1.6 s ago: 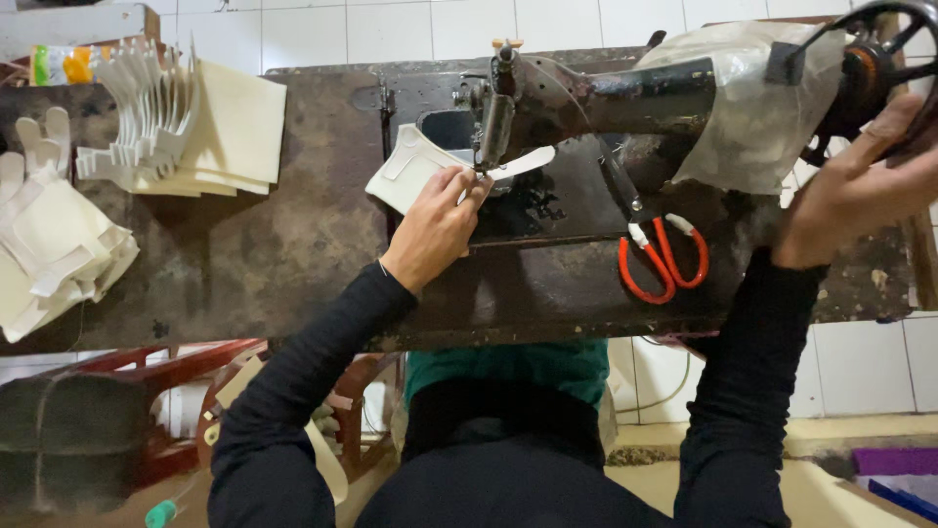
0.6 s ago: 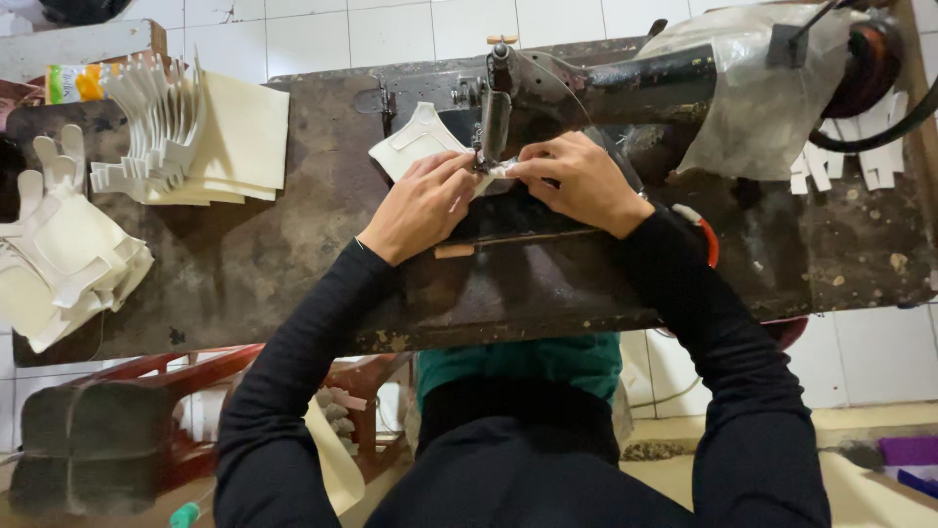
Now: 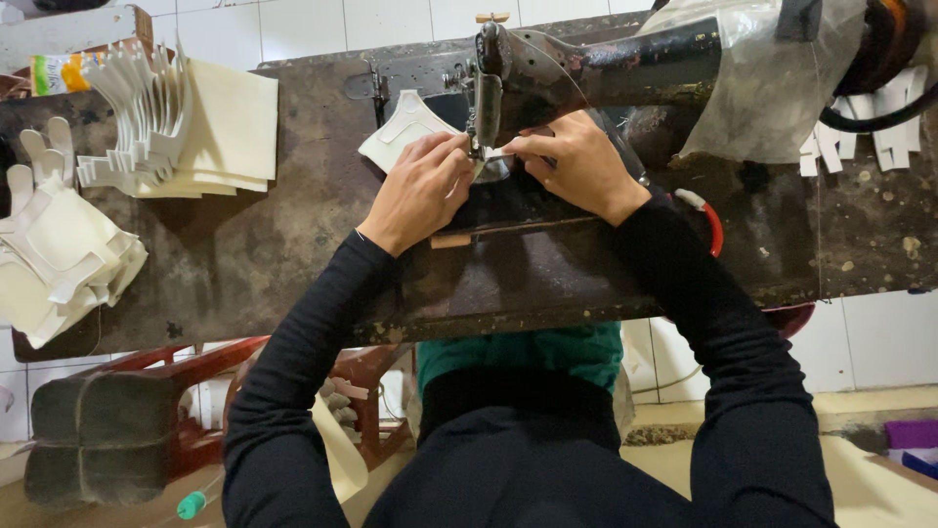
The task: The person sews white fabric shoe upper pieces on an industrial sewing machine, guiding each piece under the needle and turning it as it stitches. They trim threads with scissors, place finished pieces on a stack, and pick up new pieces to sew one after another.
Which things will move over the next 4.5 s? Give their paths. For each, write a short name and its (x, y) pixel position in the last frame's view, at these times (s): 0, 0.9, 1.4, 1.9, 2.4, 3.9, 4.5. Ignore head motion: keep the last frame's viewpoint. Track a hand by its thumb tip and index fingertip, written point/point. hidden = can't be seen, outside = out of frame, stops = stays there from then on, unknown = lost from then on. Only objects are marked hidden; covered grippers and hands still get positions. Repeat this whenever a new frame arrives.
white shoe upper piece with long tab: (410, 138) (413, 132) (493, 217) (484, 219) (483, 211) (533, 174) (531, 174)
left hand: (469, 181)/(466, 165) (461, 181)/(463, 165) (480, 193)/(474, 174) (458, 202)/(472, 180) (462, 186)/(468, 168) (465, 167)/(459, 158) (461, 163)/(460, 157)
right hand: (530, 162)/(511, 148) (524, 152)/(528, 148) (531, 76)/(528, 13) (529, 122)/(521, 100) (528, 120)/(510, 107) (519, 115)/(514, 87) (519, 116)/(515, 98)

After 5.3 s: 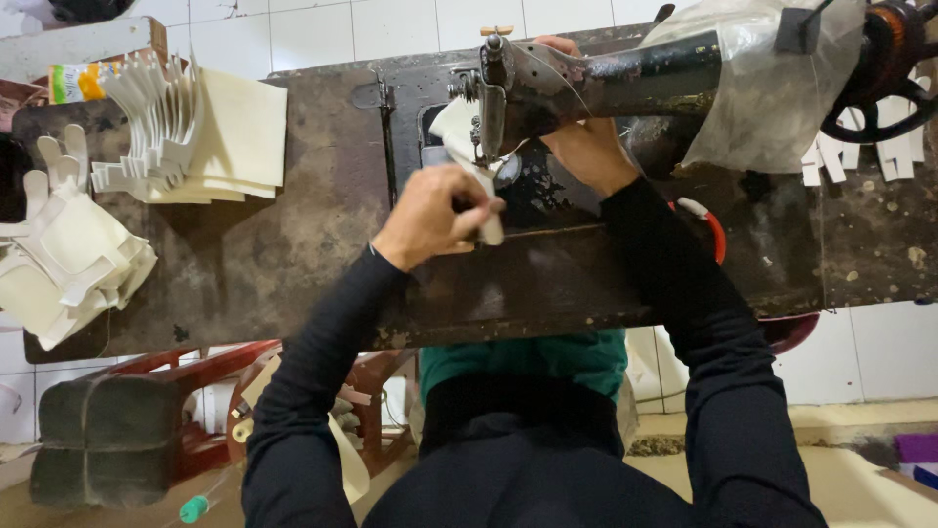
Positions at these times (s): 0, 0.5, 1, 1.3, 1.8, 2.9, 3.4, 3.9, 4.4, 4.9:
white shoe upper piece with long tab: (462, 135) (459, 128) (458, 126) (460, 121) (465, 121) (460, 120) (459, 120) (457, 116) (457, 95) (457, 73)
left hand: (488, 196)/(474, 191) (485, 187)/(470, 153) (479, 184)/(468, 148) (478, 185)/(466, 143) (454, 130)/(437, 104) (479, 192)/(470, 144) (482, 194)/(469, 145) (483, 197)/(467, 145) (483, 194)/(469, 142) (477, 191)/(465, 145)
right hand: (513, 119)/(517, 70) (528, 131)/(521, 102) (514, 192)/(502, 177) stops

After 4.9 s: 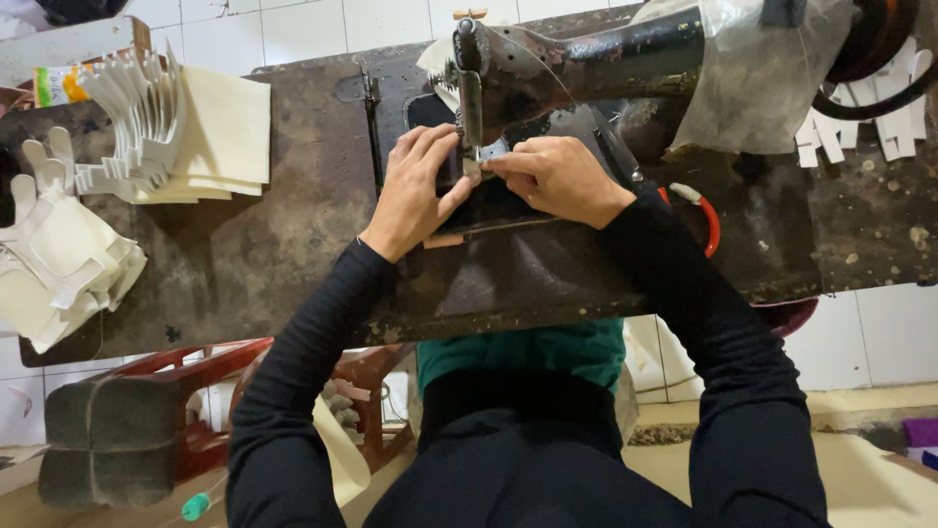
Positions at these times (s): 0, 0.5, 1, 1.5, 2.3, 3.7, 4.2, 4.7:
white shoe upper piece with long tab: (443, 62) (450, 45) (432, 47) (354, 122) (425, 269) (475, 238) (466, 221) (461, 204)
left hand: (468, 181)/(453, 136) (468, 171)/(462, 134) (463, 165)/(461, 141) (460, 185)/(450, 151) (499, 219)/(468, 179) (473, 193)/(458, 155) (465, 177)/(451, 148) (500, 197)/(461, 168)
right hand: (509, 179)/(490, 166) (518, 127)/(520, 127) (511, 127)/(511, 118) (515, 125)/(511, 127) (517, 121)/(509, 113) (508, 180)/(488, 166) stops

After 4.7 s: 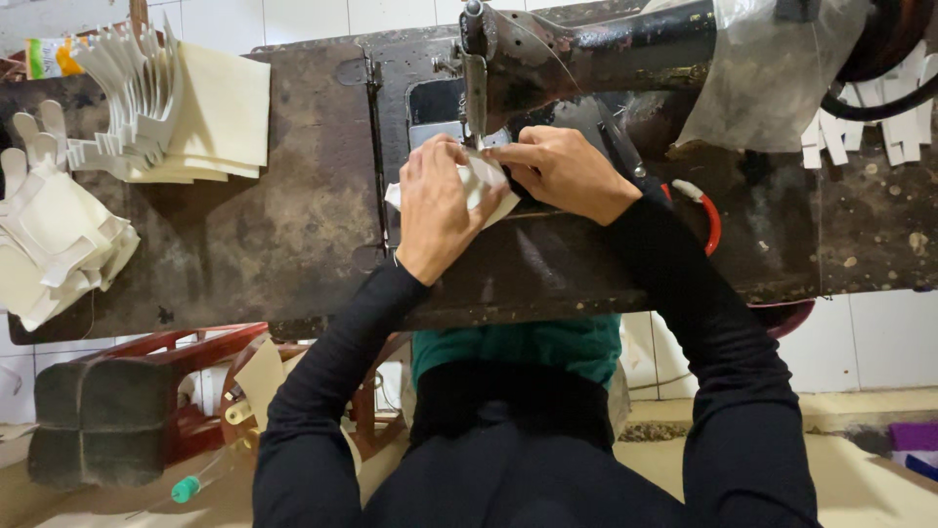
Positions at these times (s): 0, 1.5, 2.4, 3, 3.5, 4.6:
white shoe upper piece with long tab: (462, 194) (438, 155) (434, 143) (430, 118) stops
white shoe upper piece with curved trim: hidden hidden hidden hidden (270, 118) (533, 202)
left hand: (501, 189)/(463, 157) (438, 118)/(425, 98) (448, 102)/(430, 104) (213, 113)/(177, 109) (324, 163)/(311, 156) (484, 222)/(487, 196)
right hand: (512, 169)/(488, 152) outside (451, 200)/(440, 179) (405, 228)/(393, 219) (419, 177)/(404, 169) (519, 208)/(518, 190)

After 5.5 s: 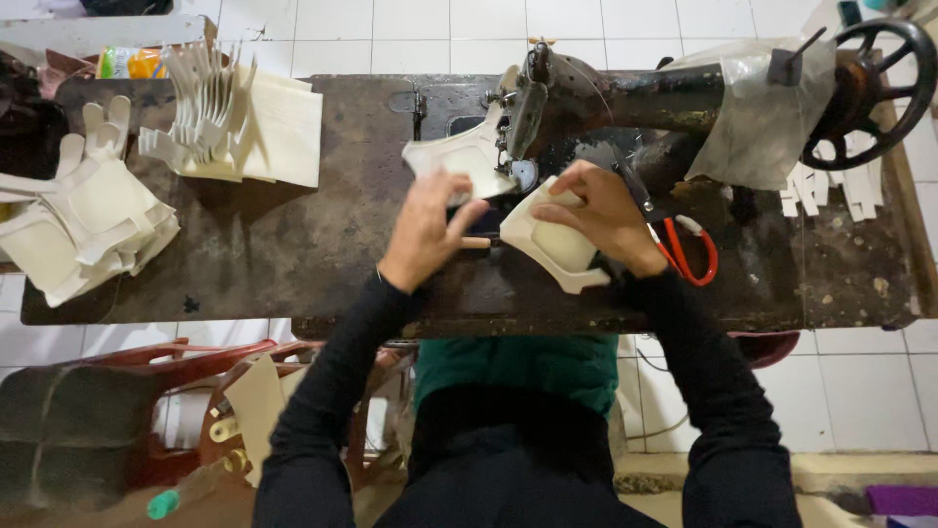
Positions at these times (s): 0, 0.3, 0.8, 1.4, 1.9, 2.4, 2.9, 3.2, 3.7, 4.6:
white shoe upper piece with curved trim: (554, 238) (535, 232) (534, 224) (537, 234) (533, 225) (543, 235) (544, 222) (547, 213) (544, 198) (546, 194)
left hand: (481, 205)/(474, 188) (492, 224)/(492, 214) (475, 214)/(478, 195) (501, 232)/(470, 216) (499, 224)/(498, 213) (493, 240)/(495, 219) (492, 244)/(499, 229) (496, 238)/(504, 219) (492, 221)/(495, 205) (491, 217)/(490, 203)
right hand: (533, 211)/(552, 195) (507, 213)/(526, 190) (519, 215)/(521, 196) (508, 222)/(518, 201) (536, 201)/(544, 195) (509, 210)/(532, 201) (525, 217)/(522, 194) (535, 167)/(534, 151) (546, 112)/(553, 74) (580, 168)/(587, 157)

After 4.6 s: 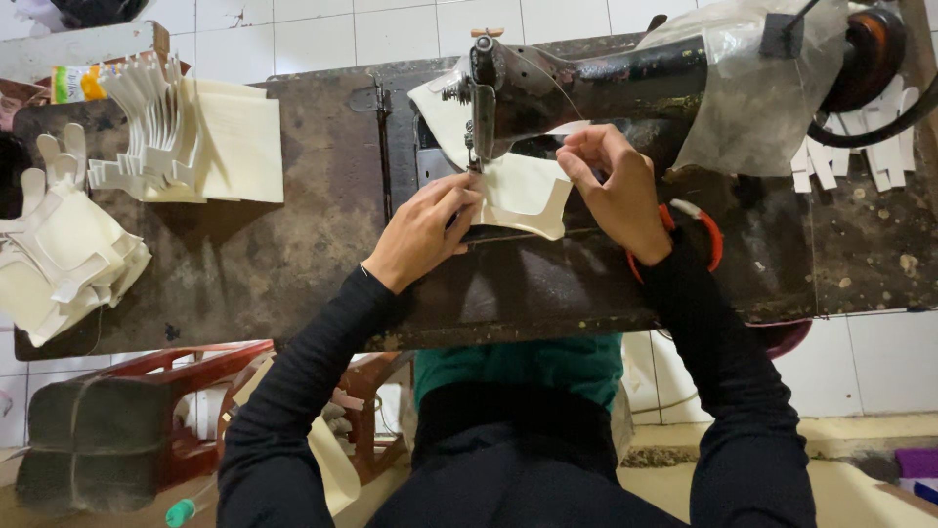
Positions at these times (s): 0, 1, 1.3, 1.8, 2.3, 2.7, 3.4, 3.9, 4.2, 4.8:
white shoe upper piece with long tab: (446, 111) (446, 111) (454, 99) (463, 64) (465, 56) (324, 58) (125, 231) (75, 250) stops
white shoe upper piece with curved trim: (520, 195) (521, 176) (514, 173) (514, 173) (514, 173) (514, 173) (514, 173) (514, 173) (514, 173) (529, 156)
red-handled scissors: (670, 220) (650, 222) (588, 202) (571, 186) (574, 189) (617, 211) (662, 209) stops
left hand: (473, 214)/(471, 199) (465, 179)/(461, 169) (472, 56)/(426, 43) (474, 20)/(456, 26) (470, 24)/(450, 28) (321, 85)/(307, 70) (139, 282)/(129, 280) (171, 242)/(108, 249) (367, 214)/(359, 200) (495, 193)/(502, 165)
right hand: (564, 155)/(572, 140) (638, 240)/(660, 198) (572, 220)/(608, 189) (553, 207)/(595, 187) (552, 207)/(597, 192) (591, 229)/(612, 189) (318, 285)/(300, 236) (339, 325)/(314, 271) (498, 248)/(500, 221) (564, 210)/(580, 150)

